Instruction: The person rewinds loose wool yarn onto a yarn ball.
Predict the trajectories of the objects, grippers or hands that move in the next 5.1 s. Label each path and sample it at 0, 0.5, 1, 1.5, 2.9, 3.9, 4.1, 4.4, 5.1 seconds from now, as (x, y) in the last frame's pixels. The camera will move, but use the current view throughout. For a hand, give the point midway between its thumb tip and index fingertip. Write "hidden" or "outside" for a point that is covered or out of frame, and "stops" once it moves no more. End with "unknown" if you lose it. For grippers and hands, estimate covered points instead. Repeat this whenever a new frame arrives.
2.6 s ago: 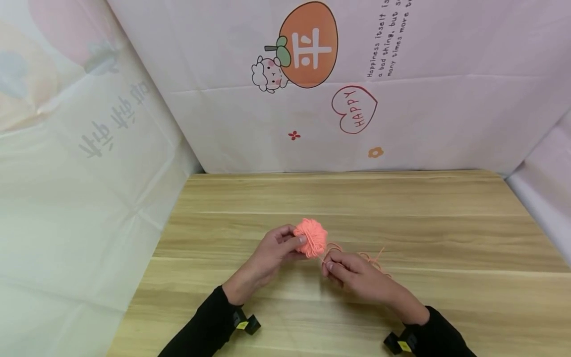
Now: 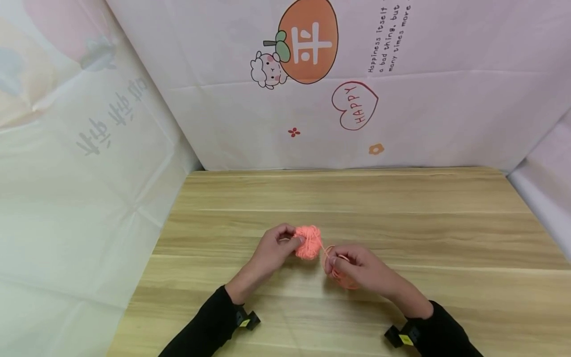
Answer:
coral pink yarn ball: (308, 242) (310, 233) (308, 228) (311, 233) (322, 265) (309, 246) (308, 239) (306, 233) (318, 242)
left hand: (308, 239) (309, 231) (306, 227) (310, 232) (322, 257) (309, 243) (307, 236) (305, 231) (316, 238)
right hand: (335, 265) (329, 271) (324, 276) (326, 255) (332, 252) (335, 252) (332, 258) (326, 268) (325, 255)

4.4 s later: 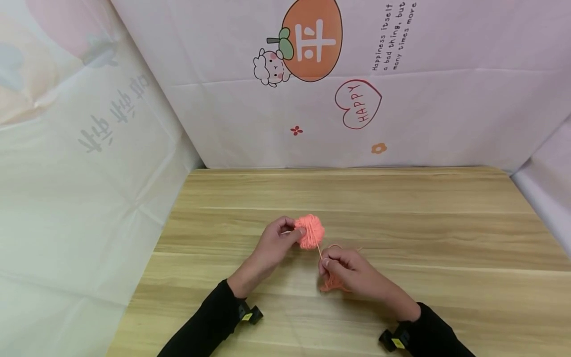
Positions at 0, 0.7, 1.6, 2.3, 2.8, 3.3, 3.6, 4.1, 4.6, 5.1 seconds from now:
coral pink yarn ball: (309, 232) (320, 242) (315, 265) (308, 247) (306, 226) (313, 222) (324, 235) (330, 271) (322, 273) (316, 258)
left hand: (308, 230) (318, 237) (318, 258) (308, 241) (304, 223) (311, 220) (322, 230) (330, 262) (323, 266) (315, 253)
right hand: (328, 267) (327, 254) (337, 239) (338, 249) (333, 260) (326, 266) (327, 256) (334, 247) (342, 240) (339, 245)

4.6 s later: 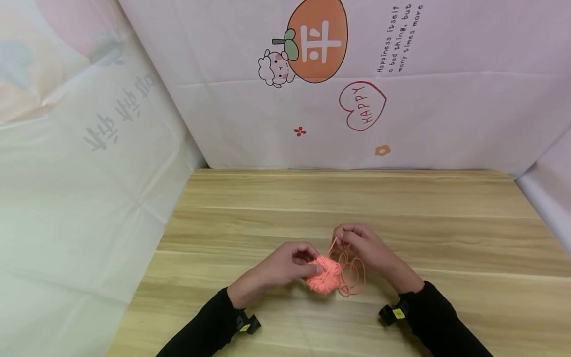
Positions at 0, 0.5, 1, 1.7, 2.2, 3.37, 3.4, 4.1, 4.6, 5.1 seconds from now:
coral pink yarn ball: (325, 275) (318, 260) (314, 246) (313, 227) (328, 247) (316, 267) (315, 267) (307, 238) (310, 226) (320, 238)
left hand: (325, 268) (318, 254) (314, 240) (310, 225) (325, 240) (319, 261) (318, 259) (307, 234) (306, 223) (315, 234)
right hand: (345, 241) (342, 247) (338, 258) (331, 264) (329, 253) (341, 248) (341, 248) (338, 264) (333, 269) (331, 263)

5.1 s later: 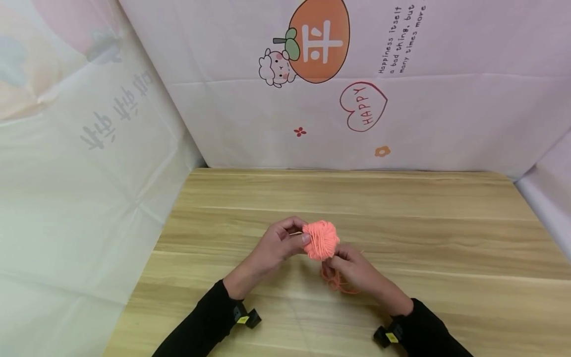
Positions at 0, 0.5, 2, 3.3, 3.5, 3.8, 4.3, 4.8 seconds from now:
coral pink yarn ball: (320, 240) (325, 274) (310, 246) (321, 242) (326, 251) (329, 269) (324, 275) (321, 264)
left hand: (315, 236) (323, 263) (308, 240) (317, 237) (322, 246) (327, 260) (324, 267) (321, 257)
right hand: (331, 264) (335, 255) (331, 266) (327, 261) (328, 256) (332, 254) (339, 246) (341, 250)

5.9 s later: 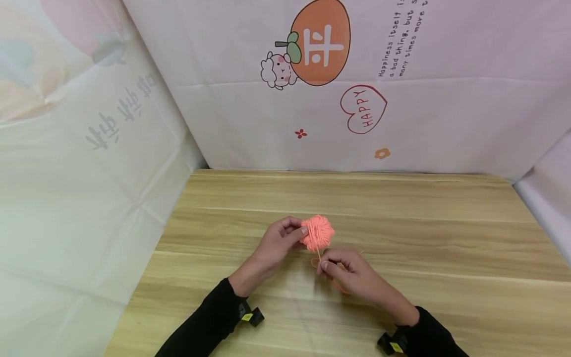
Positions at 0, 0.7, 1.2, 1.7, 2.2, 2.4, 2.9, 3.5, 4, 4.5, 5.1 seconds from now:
coral pink yarn ball: (317, 233) (330, 260) (327, 276) (322, 270) (316, 252) (314, 242) (317, 232) (325, 231) (325, 238) (318, 236) (312, 230)
left hand: (312, 229) (326, 253) (326, 265) (322, 261) (314, 245) (311, 237) (312, 229) (319, 234) (324, 238) (320, 233) (315, 227)
right hand: (327, 268) (326, 258) (333, 250) (336, 249) (339, 258) (338, 264) (333, 266) (336, 230) (332, 238) (329, 238) (333, 250)

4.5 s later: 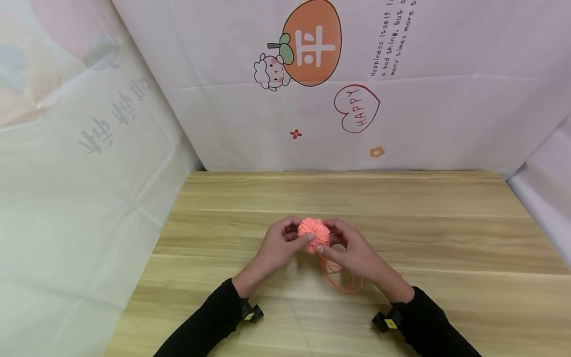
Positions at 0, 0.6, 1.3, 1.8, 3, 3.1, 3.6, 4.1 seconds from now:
coral pink yarn ball: (313, 235) (308, 229) (322, 260) (314, 252) (315, 232) (317, 235) (323, 254) (322, 268)
left hand: (316, 232) (311, 226) (324, 257) (317, 249) (314, 227) (316, 230) (322, 246) (322, 261)
right hand: (324, 236) (329, 249) (331, 234) (330, 237) (322, 253) (321, 251) (322, 251) (328, 242)

